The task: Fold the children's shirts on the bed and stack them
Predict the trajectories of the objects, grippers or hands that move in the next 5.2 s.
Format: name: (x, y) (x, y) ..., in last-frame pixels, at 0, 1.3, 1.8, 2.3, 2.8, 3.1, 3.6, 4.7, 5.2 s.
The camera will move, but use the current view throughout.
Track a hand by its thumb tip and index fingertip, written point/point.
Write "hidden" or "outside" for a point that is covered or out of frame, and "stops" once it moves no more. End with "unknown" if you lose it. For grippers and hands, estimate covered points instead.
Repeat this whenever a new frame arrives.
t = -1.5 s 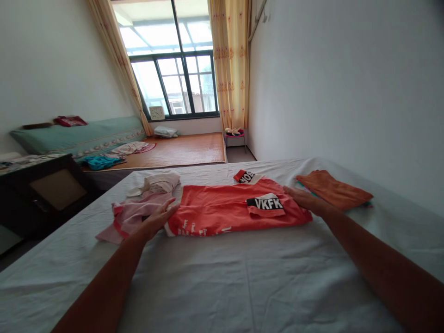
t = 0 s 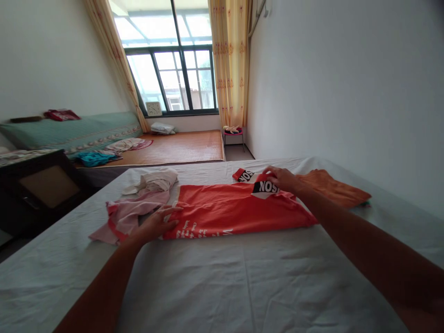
red printed T-shirt: (236, 210) (236, 202) (237, 207) (227, 208) (225, 204) (231, 200) (239, 213) stops
left hand: (181, 222)/(183, 211) (267, 221)/(268, 206) (244, 201)/(249, 200) (184, 191)/(188, 190) (189, 187)/(187, 189) (182, 186)/(184, 186) (181, 213)/(184, 217) (173, 212)/(182, 210) (182, 206)/(191, 202)
right hand: (269, 178)/(263, 174) (267, 203)/(261, 196) (273, 193)/(272, 189) (249, 178)/(252, 175) (248, 169)/(251, 169) (262, 172)/(260, 161) (281, 213)/(276, 213) (284, 214)/(282, 218) (281, 197)/(280, 193)

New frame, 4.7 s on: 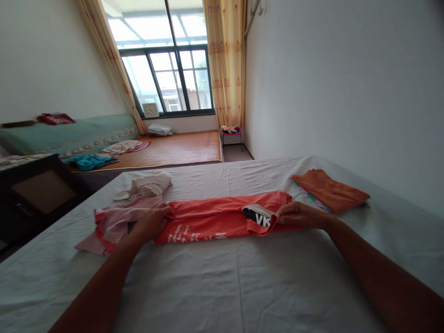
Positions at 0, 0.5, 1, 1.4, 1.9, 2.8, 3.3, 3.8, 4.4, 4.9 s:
red printed T-shirt: (228, 218) (229, 218) (229, 216) (225, 218) (227, 220) (227, 220) (234, 221) (246, 220) (260, 218) (256, 216)
left hand: (164, 219)/(173, 217) (173, 212)/(183, 208) (257, 219)/(259, 203) (256, 220)/(254, 203) (208, 218)/(201, 205) (178, 216)/(181, 210) (172, 216)/(163, 217) (186, 204)/(182, 198) (236, 206)/(226, 205) (235, 212)/(233, 201)
right hand: (279, 220)/(277, 224) (276, 200)/(275, 196) (261, 218)/(253, 206) (270, 208)/(268, 197) (273, 212)/(268, 205) (250, 213)/(245, 203) (252, 214)/(247, 204) (259, 214)/(253, 205) (266, 211)/(259, 207) (266, 206)/(258, 203)

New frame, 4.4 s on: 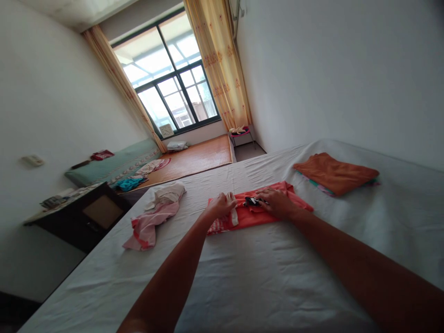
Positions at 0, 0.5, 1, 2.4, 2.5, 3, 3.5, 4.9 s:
red printed T-shirt: (255, 208) (254, 207) (248, 210) (243, 206) (242, 207) (242, 207) (242, 207) hidden
left hand: (234, 201)/(226, 201) (235, 206)/(234, 197) (218, 210)/(215, 215) (257, 191)/(254, 182) (237, 182)/(239, 177) (232, 215)/(232, 200) (225, 208)/(222, 199) (219, 207)/(220, 199)
right hand: (260, 202)/(255, 199) (258, 197)/(254, 196) (268, 185)/(267, 188) (268, 191)/(265, 192) (269, 187)/(265, 187) (221, 215)/(218, 203) (239, 199)/(244, 191) unknown

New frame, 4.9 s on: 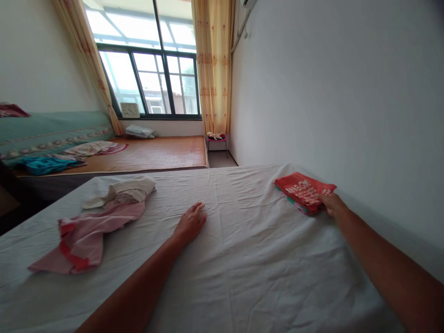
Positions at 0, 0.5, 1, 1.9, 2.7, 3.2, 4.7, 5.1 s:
pink T-shirt with red collar: (87, 235) (87, 235) (98, 239) (211, 232) (250, 206) (213, 199) (220, 166) (218, 230)
left hand: (204, 215)/(205, 206) (200, 224)/(206, 218) (127, 222)/(122, 224) (165, 235)/(178, 226) (199, 207)/(195, 214) (189, 227)/(189, 202) (171, 167)/(174, 159) (161, 267)/(172, 264)

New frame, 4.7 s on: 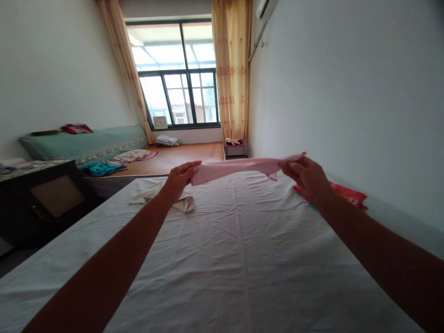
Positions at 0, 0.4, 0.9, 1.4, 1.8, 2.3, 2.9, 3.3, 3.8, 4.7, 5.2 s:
pink T-shirt with red collar: (239, 168) (238, 225) (241, 231) (240, 233) (240, 232) (240, 232) (239, 224) (225, 223) (228, 224) (225, 229) (222, 227)
left hand: (199, 168)/(201, 162) (192, 251)/(199, 251) (195, 199)/(194, 195) (191, 199)/(191, 200) (200, 200)/(197, 202) (196, 198)/(194, 192) (264, 260)/(264, 251) (254, 258)/(256, 253) (238, 246)/(234, 248) (243, 247)/(236, 254) (237, 251)/(232, 256)
right hand: (288, 163)/(290, 160) (304, 265)/(310, 271) (268, 191)/(273, 194) (272, 188)/(276, 186) (268, 192)/(272, 186) (271, 191)/(272, 186) (268, 189)/(269, 184) (228, 191)/(227, 182) (264, 225)/(265, 221) (223, 191)/(221, 190) (223, 187)/(223, 184)

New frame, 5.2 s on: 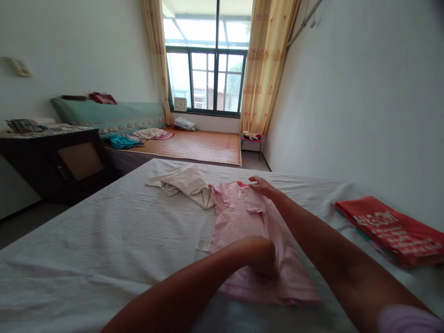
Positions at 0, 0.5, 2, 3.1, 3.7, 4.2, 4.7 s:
pink T-shirt with red collar: (248, 236) (249, 237) (249, 241) (252, 242) (260, 248) (271, 242) (271, 240)
left hand: (274, 278)/(268, 283) (274, 278)/(268, 281) (224, 197)/(219, 199) unknown
right hand: (249, 186)/(248, 183) (245, 191)/(245, 190) (266, 205)/(260, 201) (269, 208)/(263, 203) (249, 197)/(252, 196) (262, 187)/(266, 190) (260, 197)/(258, 192)

